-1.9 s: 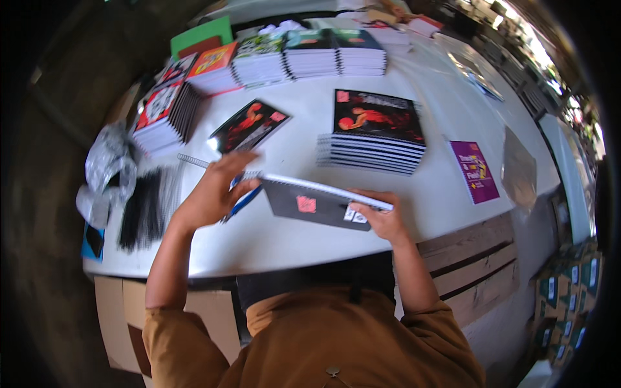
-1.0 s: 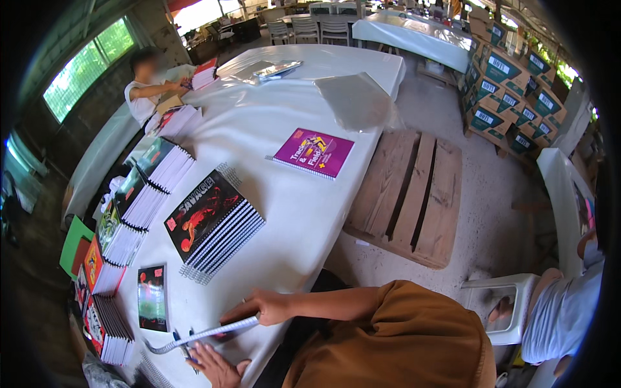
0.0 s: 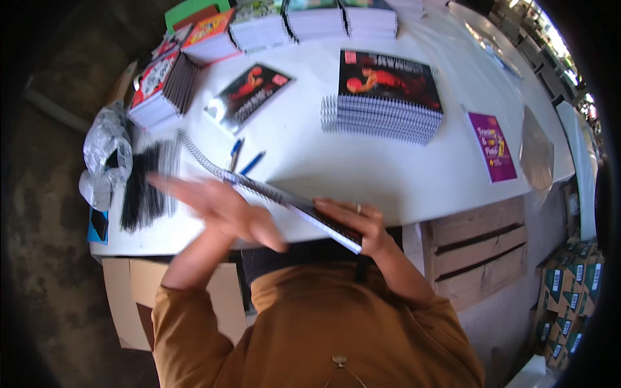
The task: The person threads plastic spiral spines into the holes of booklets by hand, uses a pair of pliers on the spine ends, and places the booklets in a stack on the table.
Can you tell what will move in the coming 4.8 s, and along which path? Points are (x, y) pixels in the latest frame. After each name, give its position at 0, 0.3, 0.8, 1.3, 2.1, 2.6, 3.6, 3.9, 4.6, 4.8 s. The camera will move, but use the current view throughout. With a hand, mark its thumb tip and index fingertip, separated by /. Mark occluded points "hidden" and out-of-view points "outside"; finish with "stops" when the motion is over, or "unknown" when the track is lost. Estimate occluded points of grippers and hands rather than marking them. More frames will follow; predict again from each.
black Savage booklet: (296, 207) (303, 201) (298, 183) (305, 204) (269, 188) (299, 179) (392, 79) (388, 75) stops
black Savage booklet: (248, 97) (248, 97) (248, 97) (248, 97) (248, 97) (248, 97) (248, 97) (251, 93) (260, 117) (289, 177)
black plastic spiral spine: (233, 178) (252, 178) (266, 160) (260, 169) (284, 177) (290, 158) (395, 53) (389, 52) stops
left hand: (310, 250)/(287, 215) (279, 229)/(241, 170) (326, 252)/(316, 192) (346, 254)/(330, 193) (338, 208)/(339, 189) (329, 174)/(319, 150) (338, 76)/(326, 78) (261, 92)/(246, 84) (211, 171)/(196, 150) (242, 188)/(240, 168)
right hand: (329, 221)/(322, 202) (328, 219)/(322, 199) (320, 211)/(312, 188) (307, 217)/(298, 187) (313, 207)/(308, 185) (317, 185)/(308, 155) (437, 101)/(436, 96) (440, 106)/(453, 99) (329, 135)/(319, 120) (330, 168)/(327, 161)

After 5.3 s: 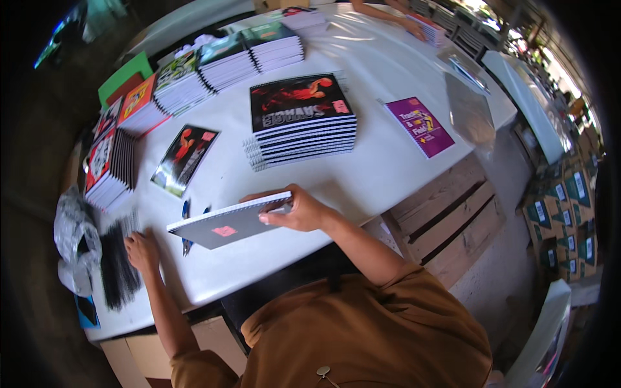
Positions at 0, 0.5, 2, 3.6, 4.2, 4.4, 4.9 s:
black Savage booklet: (231, 222) (242, 222) (251, 215) (248, 247) (247, 239) (250, 231) (247, 245)
black plastic spiral spine: hidden (140, 251) (169, 219) (164, 234) (187, 232) (193, 215) (205, 233)
left hand: (143, 232)/(135, 232) (131, 226)/(131, 233) (184, 217)/(179, 210) (265, 282)/(227, 253) (277, 279)/(242, 246) (282, 277)/(252, 242) (285, 250)/(238, 221)
right hand: (264, 218)/(252, 202) (271, 215)/(258, 205) (286, 208)/(274, 196) (277, 248)/(261, 234) (274, 250)/(260, 235) (276, 239)/(260, 225) (270, 248)/(250, 229)

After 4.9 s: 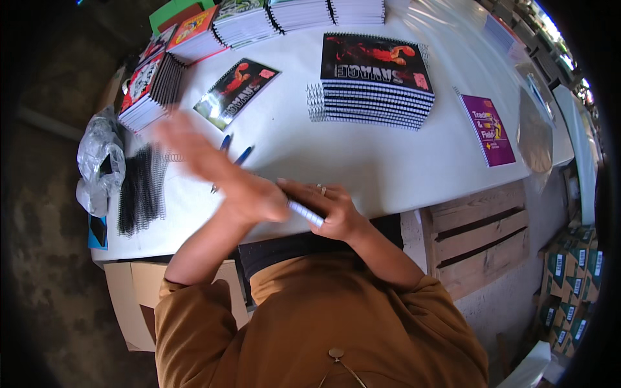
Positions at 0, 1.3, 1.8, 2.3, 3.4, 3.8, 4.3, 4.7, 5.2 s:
black Savage booklet: (281, 199) (365, 106) (378, 56) stops
black Savage booklet: (236, 93) (236, 93) (236, 93) (231, 98) (286, 188) (290, 188) (296, 171) stops
black plastic spiral spine: (238, 177) (362, 92) (373, 77) stops
black plastic spiral spine: hidden hidden hidden hidden hidden hidden (160, 181) (206, 171) (188, 164)
left hand: (322, 215)/(279, 171) (306, 88)/(303, 63) (332, 64)/(315, 59) (225, 99)/(196, 96) (248, 207)/(249, 187) (161, 171)/(151, 173) (153, 165)/(159, 159) (207, 163)/(217, 174) (211, 153)/(211, 146)
right hand: (305, 207)/(289, 182) (410, 117)/(417, 99) (428, 85)/(427, 71) (428, 95)/(448, 79) (317, 198)/(309, 180) (323, 191)/(312, 177) (331, 174)/(325, 157) (331, 168)/(325, 149) (331, 172)/(323, 156)

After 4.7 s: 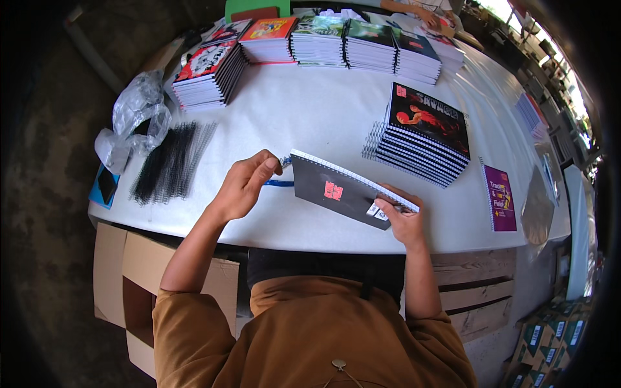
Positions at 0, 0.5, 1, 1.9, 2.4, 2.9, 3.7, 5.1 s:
black Savage booklet: (347, 193) (347, 194) (346, 199) (330, 225) (334, 216) (338, 208) (325, 212) (427, 78)
black plastic spiral spine: (267, 169) (257, 155) (251, 160) (255, 168) (263, 169) (291, 171) (302, 183) (479, 78)
left hand: (274, 161)/(274, 175) (285, 154)/(284, 147) (285, 169)/(292, 149) (269, 176)/(214, 127) (318, 259)/(309, 221) (333, 257)/(330, 202) (354, 274)/(360, 232) (407, 109)/(401, 89)
right hand: (377, 202)/(377, 185) (376, 205)/(374, 190) (376, 213)/(371, 196) (350, 235)/(349, 217) (359, 235)/(353, 216) (350, 228)/(352, 205) (333, 228)/(334, 205) (478, 148)/(487, 134)

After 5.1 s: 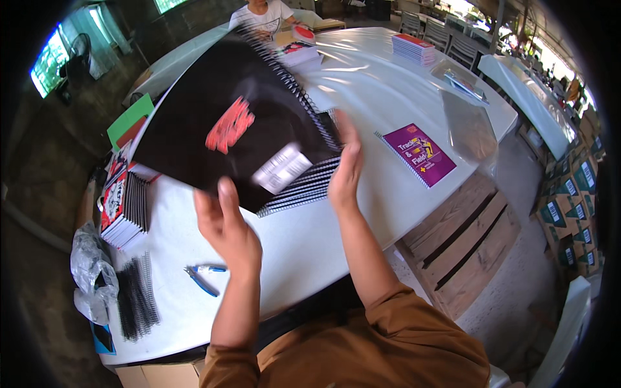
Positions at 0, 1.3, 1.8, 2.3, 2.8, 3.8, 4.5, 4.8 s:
black Savage booklet: (238, 131) (284, 142) stops
brown cardboard box: (160, 376) (160, 376) (160, 376) (160, 376) outside outside outside outside
bundle of pink booklets: hidden hidden hidden hidden outside (193, 376) (196, 379) (192, 375)
left hand: (228, 181)/(218, 164) (224, 313)/(207, 305) outside (220, 387)/outside outside/(150, 381) (191, 382)/(198, 378) (203, 387)/(203, 381) (188, 380)/(189, 373)
right hand: (339, 142)/(345, 119) (300, 186)/(306, 166) (248, 275)/(231, 260) (232, 290)/(213, 273) (215, 322)/(201, 320) (171, 357)/(157, 359) stops

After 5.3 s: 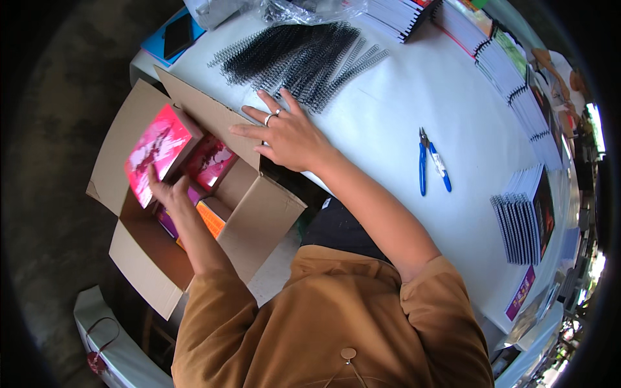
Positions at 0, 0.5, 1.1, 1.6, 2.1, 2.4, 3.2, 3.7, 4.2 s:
brown cardboard box: (194, 189) (215, 222) (213, 207) (191, 183) (185, 146) (183, 146) (198, 221) (265, 283) (265, 283)
bundle of pink booklets: (160, 153) (365, 40) (449, 103) (449, 103) (449, 103) (449, 103) (449, 103) (449, 103) hidden
bundle of pink booklets: (209, 161) (209, 161) (209, 161) (209, 161) (202, 149) (199, 149) (72, 251) (492, 142) (519, 145)
left hand: (149, 165)/(157, 157) (278, 47)/(304, 26) (394, 53)/(381, 55) (211, 176)/(221, 183) (199, 171)/(209, 165) (196, 171)/(207, 167) (77, 297)/(69, 271) (383, 66)/(404, 61) (421, 64)/(388, 62)
right hand: (255, 145)/(235, 129) (271, 125)/(265, 93) (247, 147)/(233, 119) (258, 146)/(237, 127) (259, 146)/(234, 131) (260, 147)/(233, 132) (254, 228)/(222, 206) (380, 246)/(386, 228) (431, 177)/(459, 157)

